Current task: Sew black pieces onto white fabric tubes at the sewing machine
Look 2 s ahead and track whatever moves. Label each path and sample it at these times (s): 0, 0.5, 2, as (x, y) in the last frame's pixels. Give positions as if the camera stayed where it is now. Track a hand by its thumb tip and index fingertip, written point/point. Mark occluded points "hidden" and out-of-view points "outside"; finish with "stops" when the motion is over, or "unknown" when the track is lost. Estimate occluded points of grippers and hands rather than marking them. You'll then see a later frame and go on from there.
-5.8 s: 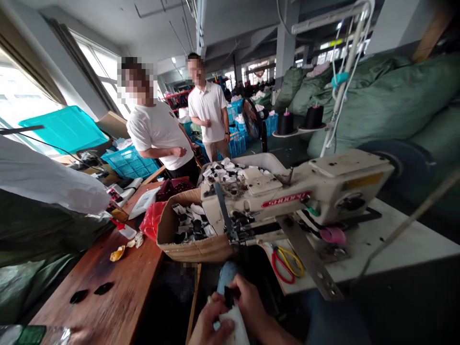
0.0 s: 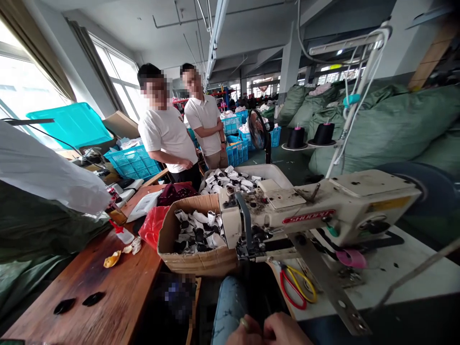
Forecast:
left hand: outside outside/(263, 344) outside
right hand: (265, 340)/outside (269, 344)/outside outside

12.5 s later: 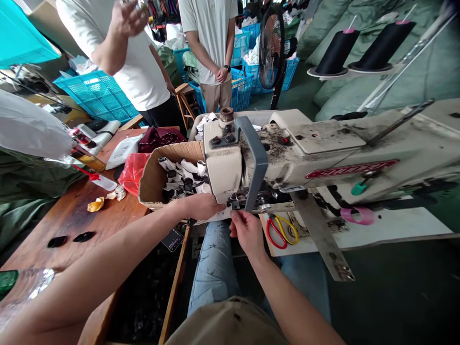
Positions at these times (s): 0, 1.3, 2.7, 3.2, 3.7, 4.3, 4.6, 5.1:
white fabric tube with black end: hidden (206, 212) hidden (195, 265) (196, 276) (194, 273) (174, 213) hidden
red and yellow scissors: (280, 228) (280, 228) (280, 228) (280, 228) (274, 254) (248, 279) (262, 282) (271, 249)

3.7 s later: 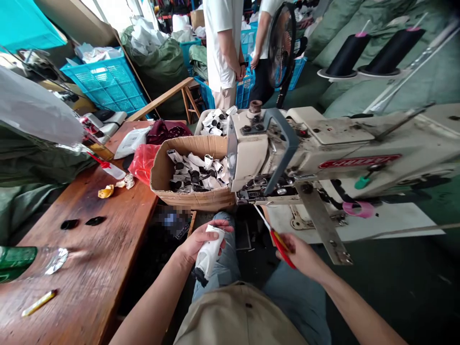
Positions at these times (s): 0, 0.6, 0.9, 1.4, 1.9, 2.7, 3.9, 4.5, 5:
white fabric tube with black end: (208, 255) (206, 252) (187, 200) hidden hidden hidden hidden hidden hidden
red and yellow scissors: (277, 241) (255, 260) (266, 265) (275, 238) (281, 219) (287, 221) stops
white fabric tube with black end: hidden hidden hidden hidden hidden (223, 240) (239, 305) (188, 297) (143, 318)
left hand: (218, 236)/(226, 223) (218, 238)/(230, 228) (205, 198)/(206, 191) (203, 143)/(203, 143) (202, 173)/(201, 172) (208, 259)/(220, 256) (239, 285)/(240, 280) (182, 283)/(185, 286) (136, 303)/(137, 312)
right hand: (276, 250)/(274, 238) (247, 264)/(251, 263) (260, 273)/(267, 272) unknown

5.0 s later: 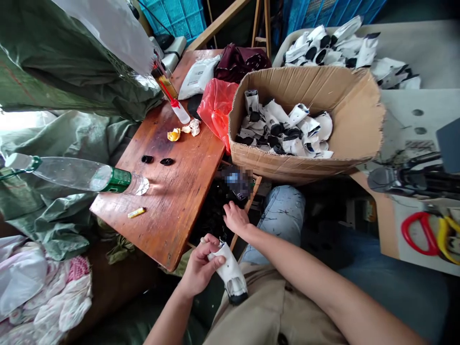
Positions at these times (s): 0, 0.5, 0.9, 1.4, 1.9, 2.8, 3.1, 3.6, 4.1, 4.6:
white fabric tube with black end: (230, 272) (270, 268) (389, 325) outside (430, 334) (382, 310) (388, 313) (396, 313) (414, 325) outside
small black piece: hidden (267, 225) (378, 258) (433, 274) (454, 299) (390, 283) (391, 285) (401, 286) (420, 289) outside
left hand: (223, 257)/(219, 261) (267, 255)/(262, 257) (400, 317)/(386, 310) outside/(433, 326) (434, 326)/(427, 323) (390, 301)/(387, 302) (399, 310)/(396, 312) (405, 300)/(398, 299) (442, 319)/(425, 302) outside
right hand: (225, 216)/(223, 211) (267, 220)/(267, 218) (388, 251)/(380, 254) (443, 269)/(430, 260) outside (412, 301)/(376, 281) (396, 292)/(395, 292) (418, 294)/(407, 302) (441, 304)/(429, 313) outside

